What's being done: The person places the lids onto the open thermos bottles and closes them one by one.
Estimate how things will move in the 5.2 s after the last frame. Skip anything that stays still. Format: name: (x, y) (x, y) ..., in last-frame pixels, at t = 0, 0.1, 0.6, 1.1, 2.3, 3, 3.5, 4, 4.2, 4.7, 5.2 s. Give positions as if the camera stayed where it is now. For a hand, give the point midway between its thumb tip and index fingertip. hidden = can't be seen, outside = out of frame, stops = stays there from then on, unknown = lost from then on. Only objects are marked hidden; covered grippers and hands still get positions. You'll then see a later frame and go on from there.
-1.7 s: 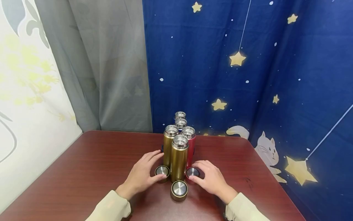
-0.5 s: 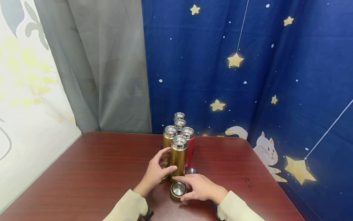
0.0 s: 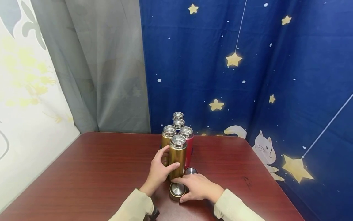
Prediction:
gold lid with steel top: (177, 191) (178, 191) (181, 194) (184, 189) (194, 155) (190, 145) (183, 140) (179, 141) stops
right hand: (172, 193) (173, 193) (176, 196) (178, 190) (191, 153) (186, 145) (178, 139) (173, 140) stops

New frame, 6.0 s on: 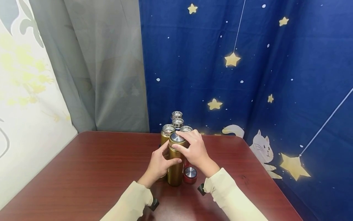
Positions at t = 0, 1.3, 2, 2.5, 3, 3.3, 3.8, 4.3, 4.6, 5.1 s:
right hand: (170, 140) (172, 144) (171, 145) (169, 143) (177, 138) (181, 140) (180, 143) (174, 144) stops

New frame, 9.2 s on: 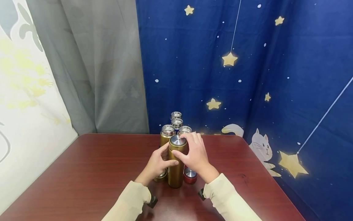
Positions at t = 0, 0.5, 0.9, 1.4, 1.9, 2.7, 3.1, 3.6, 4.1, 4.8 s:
gold thermos bottle: (176, 168) (176, 168) (176, 168) (177, 168) (177, 168) (177, 168) (177, 169) (177, 169) (175, 170) (166, 169)
gold lid with steel top: (178, 144) (177, 143) (178, 144) (178, 144) (178, 144) (177, 143) (178, 144) (178, 144) (176, 142) (165, 139)
right hand: (173, 144) (174, 144) (173, 145) (172, 144) (171, 144) (170, 144) (171, 144) (172, 144) (179, 139) (174, 147)

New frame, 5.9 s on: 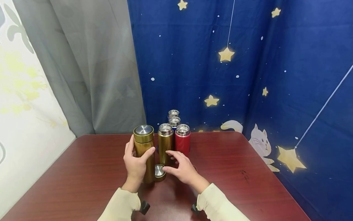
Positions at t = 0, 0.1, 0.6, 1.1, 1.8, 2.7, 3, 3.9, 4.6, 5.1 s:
gold thermos bottle: (146, 161) (145, 162) (138, 157) (127, 155) (116, 155) (114, 157) stops
gold lid with steel top: (143, 133) (143, 133) (135, 132) (121, 130) (108, 129) (106, 133) stops
left hand: (141, 140) (140, 140) (132, 138) (120, 135) (107, 135) (105, 138) (102, 138) (95, 139) (115, 144) (133, 147)
right hand: (161, 161) (160, 162) (156, 168) (153, 172) (150, 177) (150, 177) (150, 177) (152, 177) (153, 175) (154, 176)

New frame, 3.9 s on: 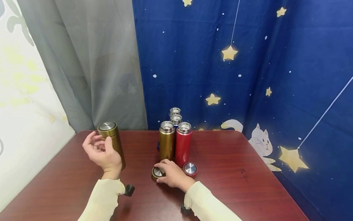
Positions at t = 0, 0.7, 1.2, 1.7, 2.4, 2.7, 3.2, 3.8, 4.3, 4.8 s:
gold lid with steel top: (158, 173) (160, 174) (163, 174) (165, 171) (168, 166) (170, 164) (171, 162) (172, 158) (172, 154) (173, 146)
left hand: (97, 135) (117, 141) (134, 144) (149, 147) (154, 149) (157, 149) (158, 147) (160, 145) stops
right hand: (152, 174) (153, 173) (155, 173) (157, 171) (162, 165) (163, 163) (164, 161) (166, 157) (167, 153) (168, 147)

